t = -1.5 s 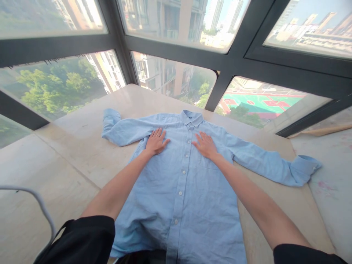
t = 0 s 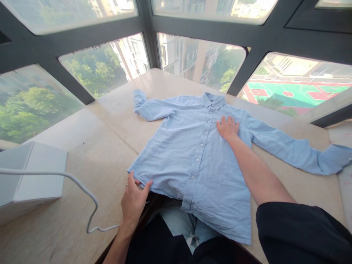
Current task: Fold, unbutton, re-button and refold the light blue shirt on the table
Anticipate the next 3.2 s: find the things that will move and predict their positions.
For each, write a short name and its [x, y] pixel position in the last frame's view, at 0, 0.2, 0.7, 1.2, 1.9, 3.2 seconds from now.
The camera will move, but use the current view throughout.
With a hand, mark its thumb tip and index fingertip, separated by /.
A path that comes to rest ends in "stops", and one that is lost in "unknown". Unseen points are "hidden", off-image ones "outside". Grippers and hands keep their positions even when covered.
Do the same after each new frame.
left hand: [149, 180]/[132, 171] [148, 181]/[131, 171] [154, 169]/[141, 156] [198, 131]/[191, 121] stops
right hand: [218, 121]/[223, 117] [219, 121]/[224, 117] [219, 123]/[224, 118] [219, 124]/[224, 119] [220, 131]/[220, 123] outside

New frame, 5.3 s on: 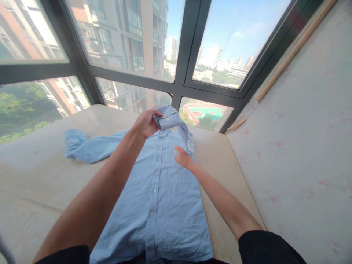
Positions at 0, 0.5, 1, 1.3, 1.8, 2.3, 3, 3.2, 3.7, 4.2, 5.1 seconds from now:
light blue button-up shirt: [157, 174] [156, 174] [156, 177] [157, 174] [154, 168] [154, 165] [155, 164] [155, 165] [154, 166] [153, 169] [152, 172]
left hand: [161, 116]/[165, 106] [138, 144]/[138, 133] [130, 200]/[129, 194] [144, 172]/[142, 168] [186, 135]/[188, 132] [187, 136]/[187, 136] [187, 129]/[187, 129] [192, 139]/[192, 138] [189, 139]/[189, 134] stops

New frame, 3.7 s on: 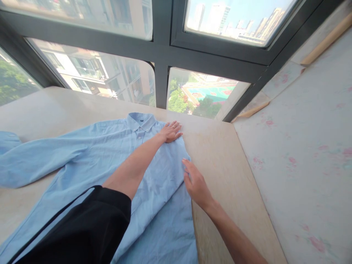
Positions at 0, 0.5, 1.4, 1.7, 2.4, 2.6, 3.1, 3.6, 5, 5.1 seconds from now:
light blue button-up shirt: [122, 186] [123, 188] [124, 190] [125, 188] [131, 194] stops
left hand: [182, 133]/[182, 126] [181, 134]/[181, 127] [182, 133]/[182, 127] [182, 133]/[182, 128] [182, 133]/[182, 127] [181, 133]/[181, 126] [181, 131]/[180, 128] [163, 130]/[162, 129] outside/[65, 248] outside/[56, 258]
right hand: [186, 174]/[180, 160] [191, 160]/[185, 158] [185, 160]/[190, 152] [187, 158]/[183, 157] [195, 162]/[192, 153] [172, 165]/[173, 152] [172, 181]/[177, 163] [173, 179]/[177, 163] [175, 175]/[179, 160] [175, 174]/[179, 160]

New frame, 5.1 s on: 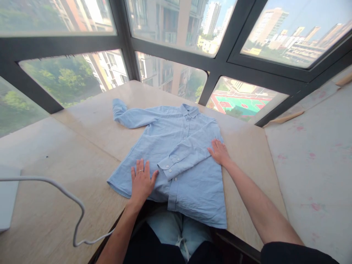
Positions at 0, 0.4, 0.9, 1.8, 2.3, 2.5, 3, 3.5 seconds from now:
light blue button-up shirt: [180, 154] [180, 154] [180, 154] [180, 154] [182, 147] [181, 145] [179, 143] [183, 151]
left hand: [156, 171]/[148, 161] [156, 172]/[148, 160] [154, 170]/[148, 161] [111, 117]/[120, 111] [115, 111]/[115, 114] [107, 102]/[105, 107] [120, 71]/[123, 77] [188, 110]/[186, 108]
right hand: [208, 148]/[212, 141] [208, 144]/[212, 138] [202, 143]/[205, 136] [175, 150]/[175, 143] [175, 151]/[175, 142] [175, 151]/[175, 143] [175, 150]/[175, 143] [192, 125]/[185, 123]

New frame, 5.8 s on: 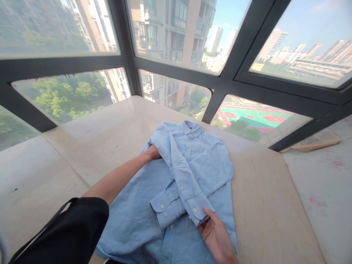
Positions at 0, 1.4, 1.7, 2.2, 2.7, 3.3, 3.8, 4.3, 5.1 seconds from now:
left hand: [167, 152]/[168, 147] [149, 144]/[151, 144] [148, 145]/[150, 146] [148, 144]/[147, 146] [147, 145]/[148, 147] [149, 144]/[148, 145] [148, 140]/[149, 140] [151, 141]/[149, 143] [148, 141]/[149, 141]
right hand: [202, 207]/[201, 203] [204, 213]/[205, 214] [203, 213]/[204, 216] [205, 213]/[206, 216] [206, 214]/[207, 216] [206, 215]/[208, 217] [205, 219]/[207, 222] [211, 222]/[201, 234] [204, 223]/[205, 224]

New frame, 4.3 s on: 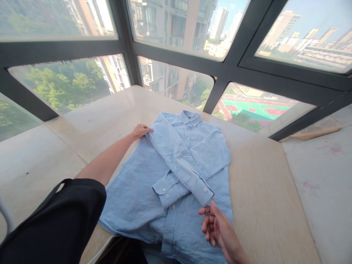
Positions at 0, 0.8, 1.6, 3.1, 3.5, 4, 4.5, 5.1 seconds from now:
left hand: [152, 131]/[150, 132] [149, 131]/[150, 131] [171, 125]/[166, 119] [177, 121]/[170, 115] [175, 119]/[171, 114] [176, 119]/[170, 116] [186, 123]/[182, 116] [184, 122]/[180, 116]
right hand: [209, 201]/[200, 211] [203, 202]/[204, 203] [191, 150]/[192, 142] [208, 129]/[215, 127] [209, 129]/[216, 127] [208, 129]/[216, 127] [198, 124]/[203, 120] [198, 124]/[203, 120]

